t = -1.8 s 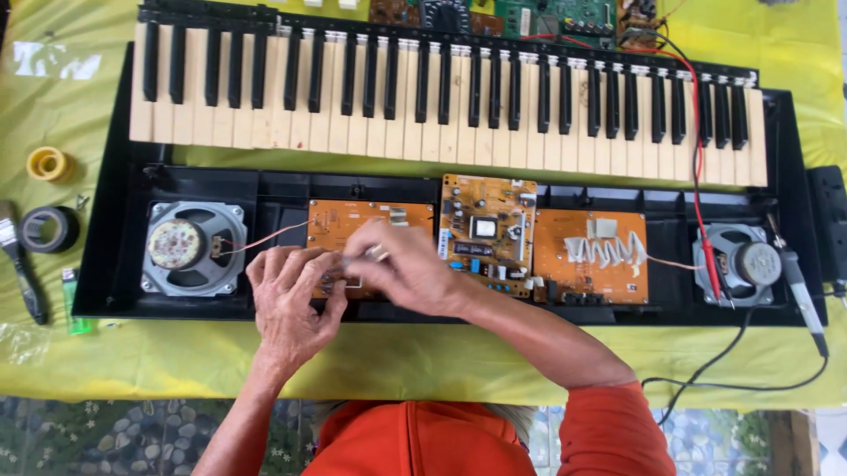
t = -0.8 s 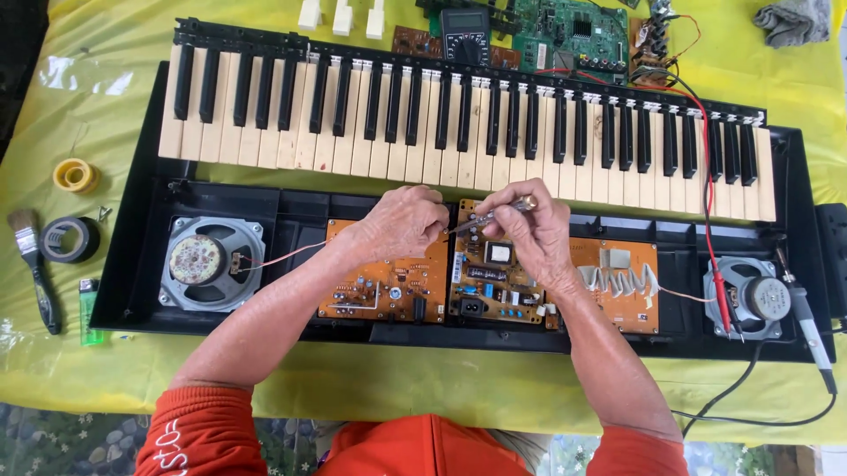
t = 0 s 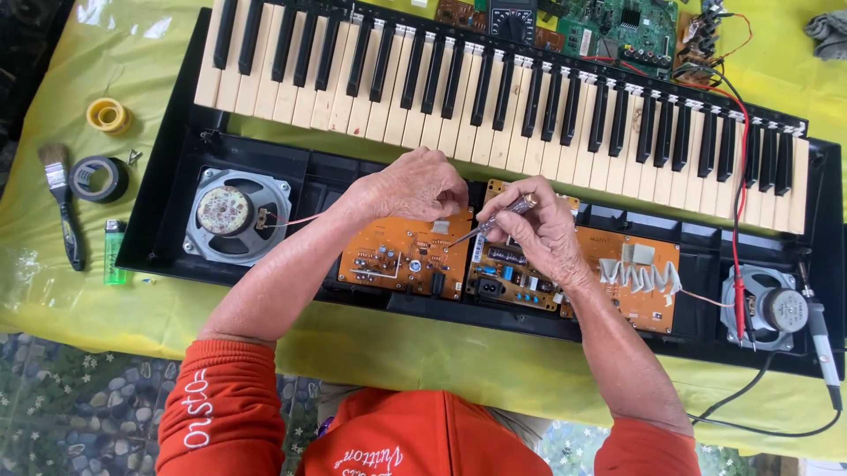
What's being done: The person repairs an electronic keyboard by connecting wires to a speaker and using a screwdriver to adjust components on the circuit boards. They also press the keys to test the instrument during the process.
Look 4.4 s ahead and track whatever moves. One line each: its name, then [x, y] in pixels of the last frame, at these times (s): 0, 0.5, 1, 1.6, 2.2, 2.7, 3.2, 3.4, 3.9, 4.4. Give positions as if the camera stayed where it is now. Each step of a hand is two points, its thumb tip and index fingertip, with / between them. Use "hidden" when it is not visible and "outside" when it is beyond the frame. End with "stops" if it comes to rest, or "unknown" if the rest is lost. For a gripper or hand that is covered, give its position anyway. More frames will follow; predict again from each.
clear-handled tester screwdriver: [490, 222] [498, 218] [483, 221] [487, 221] [493, 219] [472, 242] stops
left hand: [457, 208]/[458, 211] [459, 204]/[464, 209] [456, 222]/[463, 215] [454, 225]/[463, 213] [439, 224]/[448, 211] stops
right hand: [499, 212]/[504, 203] [503, 209]/[508, 201] [488, 214]/[493, 206] [489, 213]/[497, 204] [497, 209]/[506, 202] [467, 243]/[478, 232] [473, 230]/[483, 224] stops

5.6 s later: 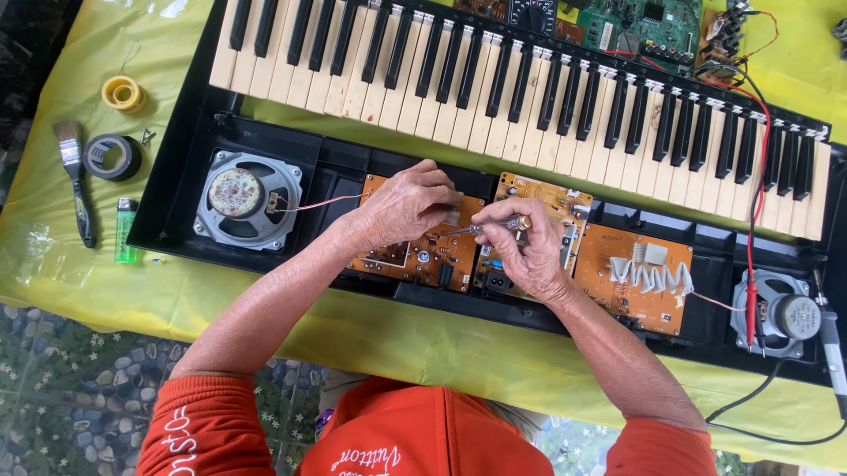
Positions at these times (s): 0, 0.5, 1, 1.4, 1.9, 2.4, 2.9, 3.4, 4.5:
clear-handled tester screwdriver: [483, 227] [477, 231] [498, 219] [482, 223] [473, 225] [473, 224] [474, 225] [483, 234] [479, 245]
left hand: [452, 213]/[457, 205] [452, 214]/[458, 206] [442, 231]/[451, 205] [430, 272]/[422, 241] [437, 268]/[427, 242] [415, 250]/[416, 238] [411, 248]/[415, 236] [406, 251]/[417, 239] [398, 255]/[416, 242]
right hand: [483, 224]/[493, 216] [475, 227]/[485, 221] [505, 211]/[514, 204] [486, 218]/[496, 210] [478, 221]/[486, 213] [478, 221]/[488, 214] [476, 221]/[488, 212] [483, 222]/[493, 218] [467, 236]/[477, 229]

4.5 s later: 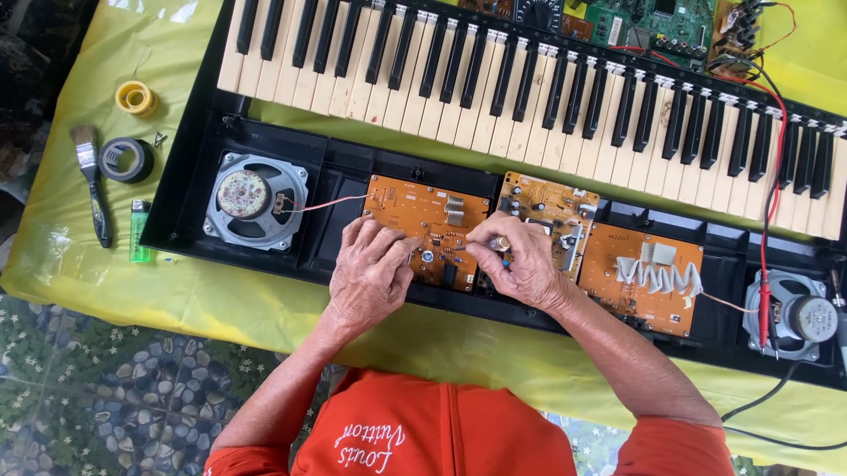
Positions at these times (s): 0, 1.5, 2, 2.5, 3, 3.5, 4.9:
clear-handled tester screwdriver: [479, 246] [473, 263] [482, 234] [473, 239] [473, 240] [470, 242] [467, 260]
right hand: [468, 237]/[478, 230] [461, 255]/[469, 253] [482, 227]/[492, 221] [472, 234]/[480, 231] [473, 236]/[480, 232] [471, 240]/[479, 235] [459, 265]/[466, 257]

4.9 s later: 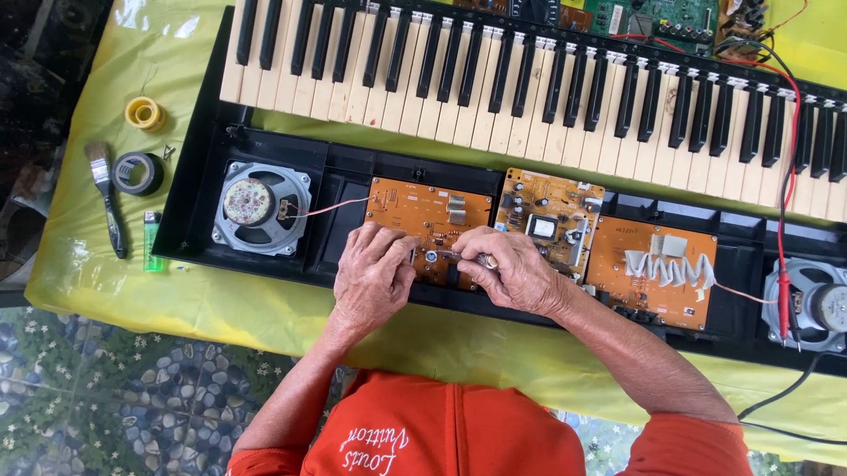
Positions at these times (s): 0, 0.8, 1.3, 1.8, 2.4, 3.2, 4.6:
clear-handled tester screwdriver: [467, 258] [502, 241] [501, 242] [551, 264] [540, 291] [543, 291] [516, 233]
right hand: [460, 263]/[466, 255] [488, 242]/[492, 240] [495, 246]/[501, 241] [553, 270]/[550, 261] [536, 296]/[540, 285] [540, 304]/[541, 291] [506, 238]/[515, 237]

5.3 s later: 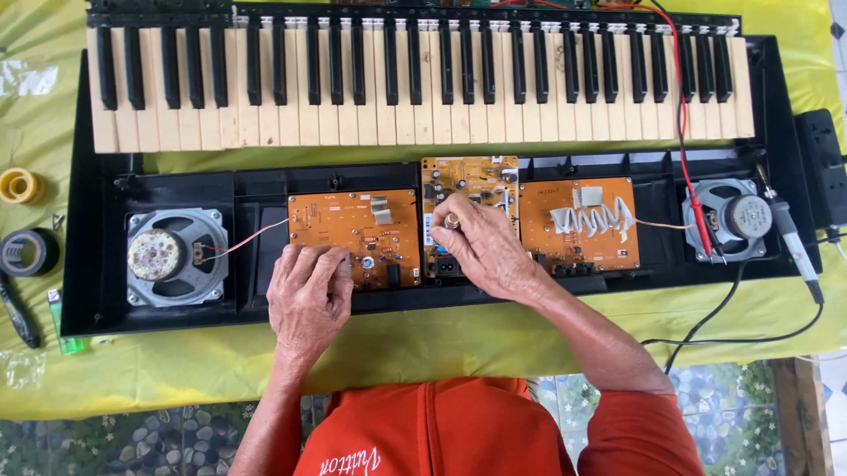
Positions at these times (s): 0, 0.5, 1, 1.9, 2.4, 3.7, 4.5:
clear-handled tester screwdriver: [449, 223] [470, 255] [474, 263] [483, 252] [521, 261] [529, 247] [537, 252]
left hand: [338, 261]/[345, 254] [347, 256]/[351, 253] [410, 208]/[412, 195] [451, 207]/[450, 186] [447, 216]/[445, 189] stops
right hand: [437, 231]/[438, 231] [466, 260]/[462, 255] [479, 274]/[474, 262] [493, 254]/[491, 245] [515, 266]/[521, 256] [532, 250]/[536, 245] [539, 260]/[543, 255]

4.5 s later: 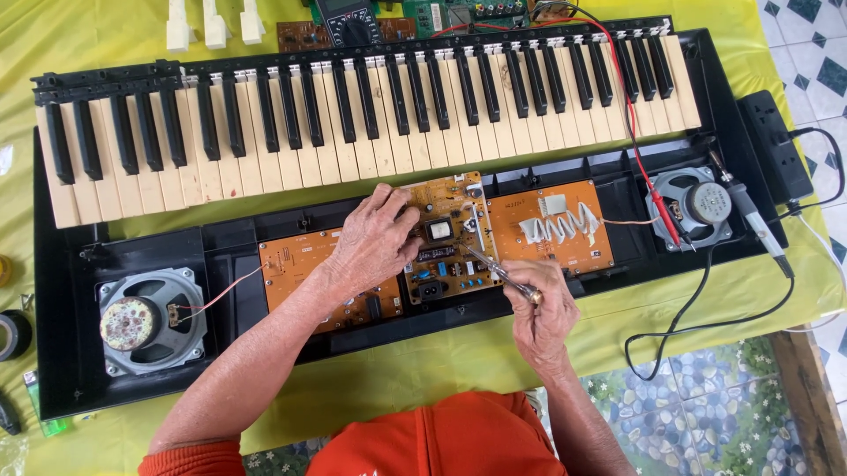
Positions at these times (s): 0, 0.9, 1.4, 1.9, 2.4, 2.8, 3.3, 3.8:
clear-handled tester screwdriver: [503, 274] [496, 282] [567, 291] [653, 301] [664, 262] [637, 258] [621, 245] [617, 251]
left hand: [415, 239]/[410, 222] [416, 240]/[409, 222] [417, 240]/[412, 221] [418, 242]/[413, 220] [440, 310]/[442, 266] [427, 354]/[422, 331] [398, 365]/[396, 345] [323, 388]/[308, 353]
right hand: [505, 282]/[509, 276] [495, 291]/[496, 280] [462, 312]/[464, 302] [654, 312]/[657, 313] [676, 278]/[684, 282] [655, 267]/[658, 264] [643, 253]/[650, 253] [655, 244]/[649, 254]

